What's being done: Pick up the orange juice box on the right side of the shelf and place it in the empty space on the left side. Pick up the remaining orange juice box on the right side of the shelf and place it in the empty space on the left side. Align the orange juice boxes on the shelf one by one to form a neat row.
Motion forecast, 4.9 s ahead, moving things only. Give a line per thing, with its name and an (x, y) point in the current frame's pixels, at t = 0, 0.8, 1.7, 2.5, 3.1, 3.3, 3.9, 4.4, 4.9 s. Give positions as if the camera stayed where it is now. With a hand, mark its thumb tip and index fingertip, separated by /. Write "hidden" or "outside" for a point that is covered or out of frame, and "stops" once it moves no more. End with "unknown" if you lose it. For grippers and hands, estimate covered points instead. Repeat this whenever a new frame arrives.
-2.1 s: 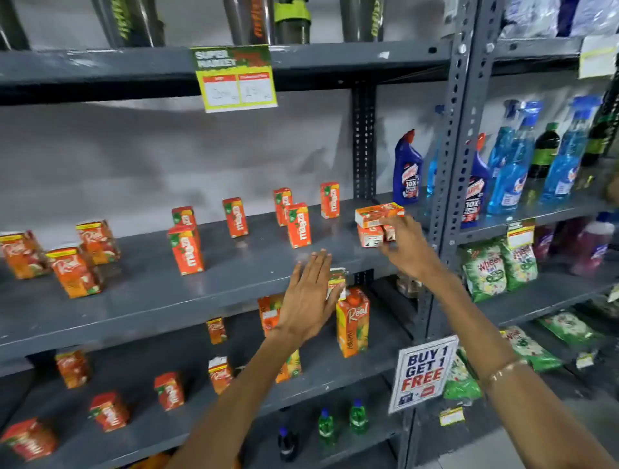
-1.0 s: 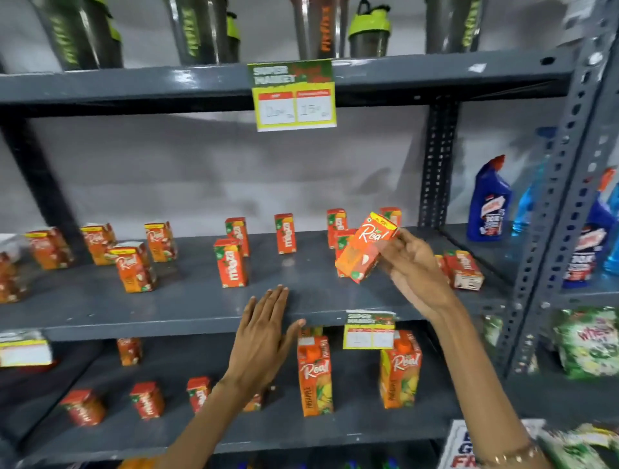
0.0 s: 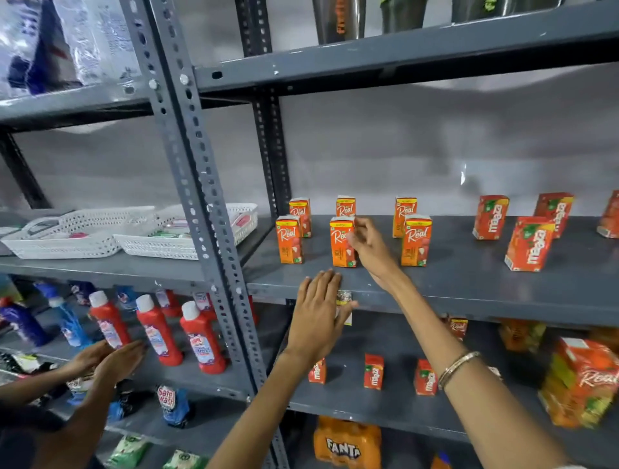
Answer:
orange Maaza juice box: hidden hidden outside outside (598, 243) stops
left hand: (354, 300)/(338, 277) (431, 317)/(407, 288) outside outside/(607, 283) outside/(605, 285) outside outside outside outside
right hand: (346, 235)/(349, 223) (471, 288)/(470, 273) outside outside outside outside outside outside outside

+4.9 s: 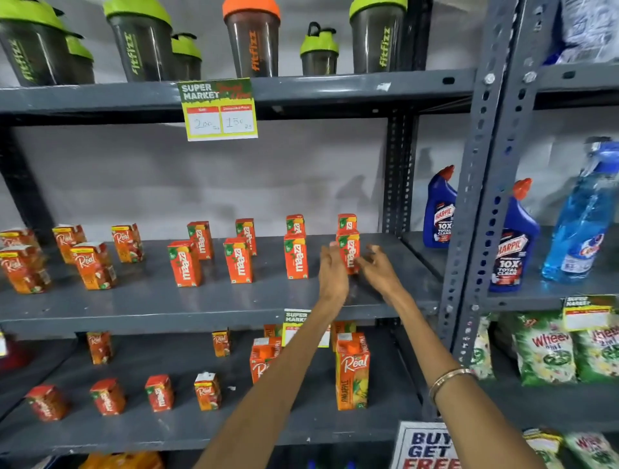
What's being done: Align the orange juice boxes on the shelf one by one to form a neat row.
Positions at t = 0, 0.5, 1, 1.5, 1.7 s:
left hand: (335, 245)/(349, 252) (346, 239)/(369, 248) (347, 245)/(363, 250) (305, 256)/(296, 241) (245, 262)/(244, 246)
right hand: (353, 259)/(364, 248) (357, 258)/(350, 253) (355, 262)/(352, 253) (349, 271)/(355, 244) (293, 266)/(296, 246)

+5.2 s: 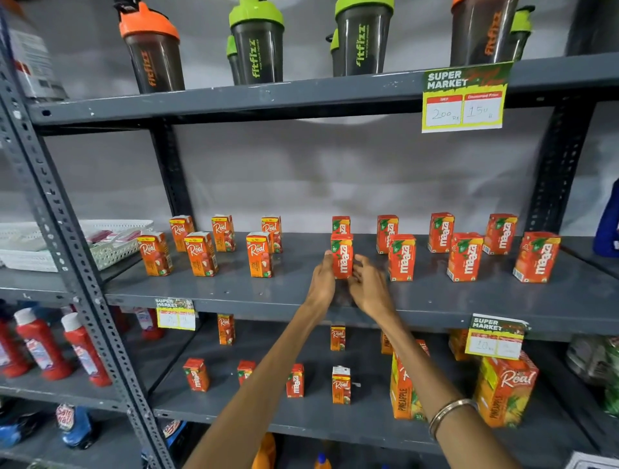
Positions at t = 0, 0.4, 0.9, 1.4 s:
left hand: (330, 252)/(352, 262) (324, 259)/(333, 258) (173, 250)/(174, 243) (175, 243)/(202, 257)
right hand: (347, 277)/(350, 258) (355, 274)/(367, 250) (193, 268)/(224, 249) (197, 270)/(204, 258)

